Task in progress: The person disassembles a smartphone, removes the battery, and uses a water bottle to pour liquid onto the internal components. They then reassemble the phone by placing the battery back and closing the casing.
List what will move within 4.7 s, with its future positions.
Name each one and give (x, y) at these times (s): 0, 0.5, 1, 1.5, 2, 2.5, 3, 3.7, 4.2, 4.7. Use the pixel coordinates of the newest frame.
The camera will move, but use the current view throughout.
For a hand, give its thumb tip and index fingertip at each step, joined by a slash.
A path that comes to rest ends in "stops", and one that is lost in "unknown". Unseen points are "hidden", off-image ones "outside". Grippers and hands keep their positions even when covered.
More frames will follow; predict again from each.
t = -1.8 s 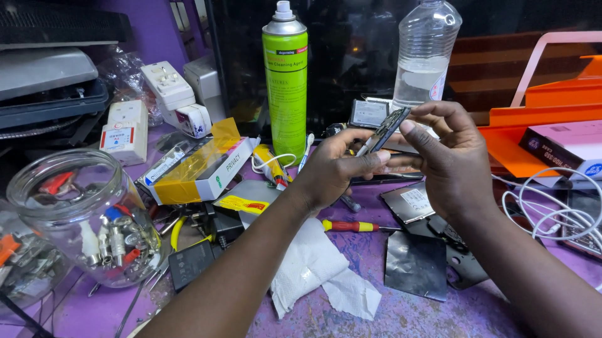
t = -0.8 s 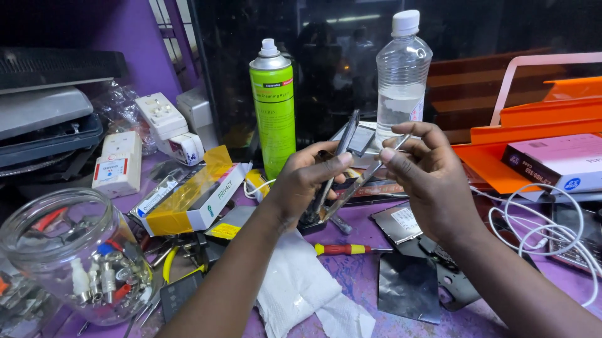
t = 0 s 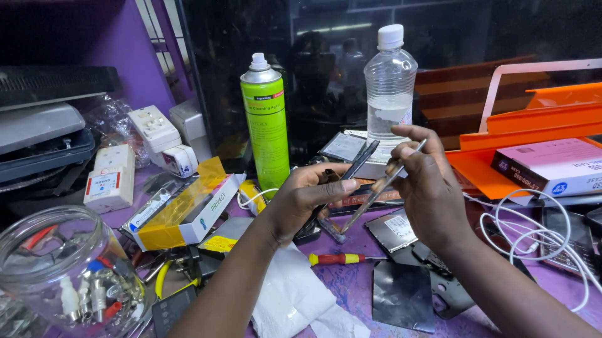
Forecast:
phone chassis with silver inner plate: (346, 178) (325, 175) (343, 190) (345, 193) (348, 196) (342, 193) (318, 180) (328, 174) (340, 151) (333, 165)
phone display panel with flex cable: (382, 187) (355, 188) (371, 187) (381, 193) (384, 196) (371, 192) (339, 163) (345, 182) (375, 173) (350, 144)
left hand: (352, 185)/(366, 170) (339, 159)/(339, 163) (354, 177)/(359, 179) (361, 182)/(363, 180) (368, 195)/(371, 185) (357, 191)/(353, 181) (328, 160)/(332, 163) (342, 167)/(325, 162) (323, 157)/(316, 132) (318, 157)/(321, 166)
right hand: (406, 151)/(395, 129) (360, 178)/(389, 125) (366, 178)/(376, 124) (388, 174)/(384, 124) (395, 180)/(386, 121) (369, 176)/(401, 107) (322, 227)/(337, 140) (346, 221)/(340, 147) (352, 191)/(361, 158) (345, 195)/(343, 199)

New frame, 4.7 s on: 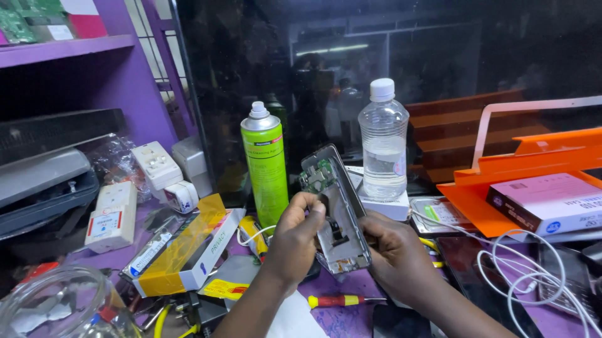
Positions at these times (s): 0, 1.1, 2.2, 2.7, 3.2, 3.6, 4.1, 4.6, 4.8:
phone chassis with silver inner plate: (335, 212) (290, 211) (273, 202) (270, 203) (272, 204) stops
phone display panel with flex cable: (351, 192) (339, 207) (344, 222) (338, 235) (337, 241) stops
left hand: (321, 205)/(324, 213) (293, 198)/(296, 196) (250, 213)/(292, 149) (253, 212)/(290, 154) (255, 213)/(292, 158) (254, 212)/(291, 157) (255, 213)/(294, 160) stops
right hand: (348, 242)/(345, 247) (364, 244)/(381, 258) (361, 238)/(359, 216) (356, 234)/(346, 179) (359, 235)/(336, 235) (359, 236)/(336, 235) stops

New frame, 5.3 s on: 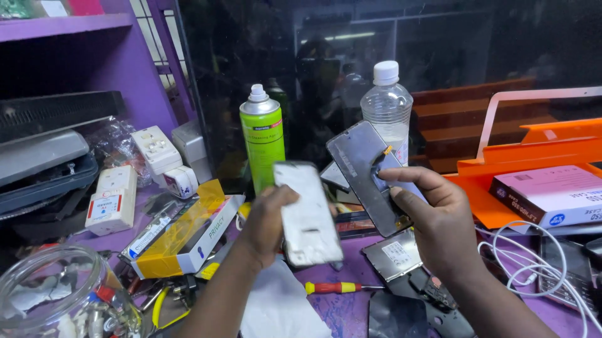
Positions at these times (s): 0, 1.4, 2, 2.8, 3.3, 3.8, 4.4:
phone chassis with silver inner plate: (307, 214) (345, 285) stops
phone display panel with flex cable: (376, 178) (352, 200) (360, 236) (349, 219) (335, 223) (337, 232) (339, 229)
left hand: (299, 196)/(311, 195) (325, 233)/(311, 242) (374, 284)/(368, 174) (358, 244)/(361, 174) (329, 246)/(347, 189) (331, 254)/(346, 199) (345, 257)/(351, 200)
right hand: (394, 190)/(382, 177) (375, 210)/(355, 192) (368, 227)/(357, 206) (375, 209)/(382, 219) (363, 219)/(364, 232) (363, 230)/(362, 232) (369, 221)/(369, 230)

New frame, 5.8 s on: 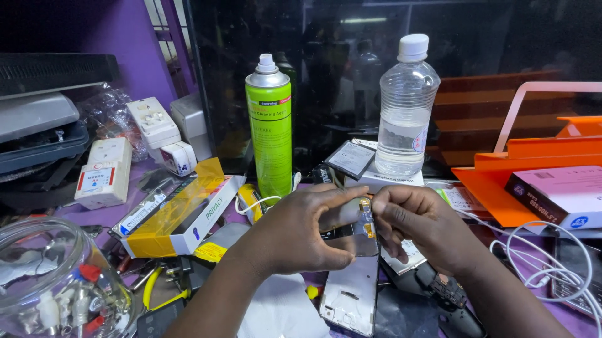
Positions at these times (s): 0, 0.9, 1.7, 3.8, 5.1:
white tissue bundle: (282, 312) (282, 312) (282, 312) (282, 312) (280, 272)
left hand: (347, 257)/(367, 186) (349, 261)/(368, 191) (346, 254)/(363, 188) (287, 147)/(292, 165) (250, 126)/(268, 156)
right hand: (378, 203)/(375, 226) (380, 210)/(376, 225) (358, 217)/(376, 237) unknown

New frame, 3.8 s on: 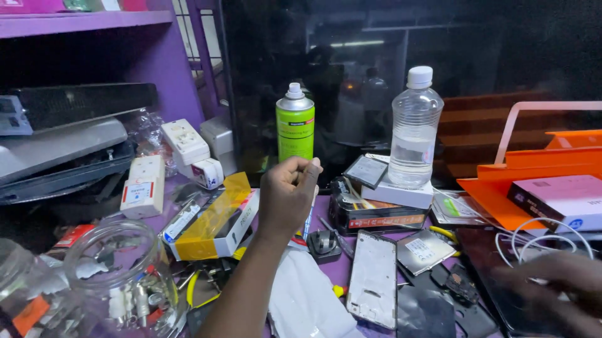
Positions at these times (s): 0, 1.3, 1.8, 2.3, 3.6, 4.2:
phone chassis with silver inner plate: (373, 280) (373, 280) (373, 280) (373, 280) (398, 226) (401, 214)
white tissue bundle: (306, 300) (331, 263) (311, 287) (299, 300) stops
left hand: (317, 164)/(320, 179) (287, 147)/(300, 172) (279, 144)/(294, 170) (287, 147)/(301, 169) (256, 265)/(259, 284) (256, 276)/(274, 273)

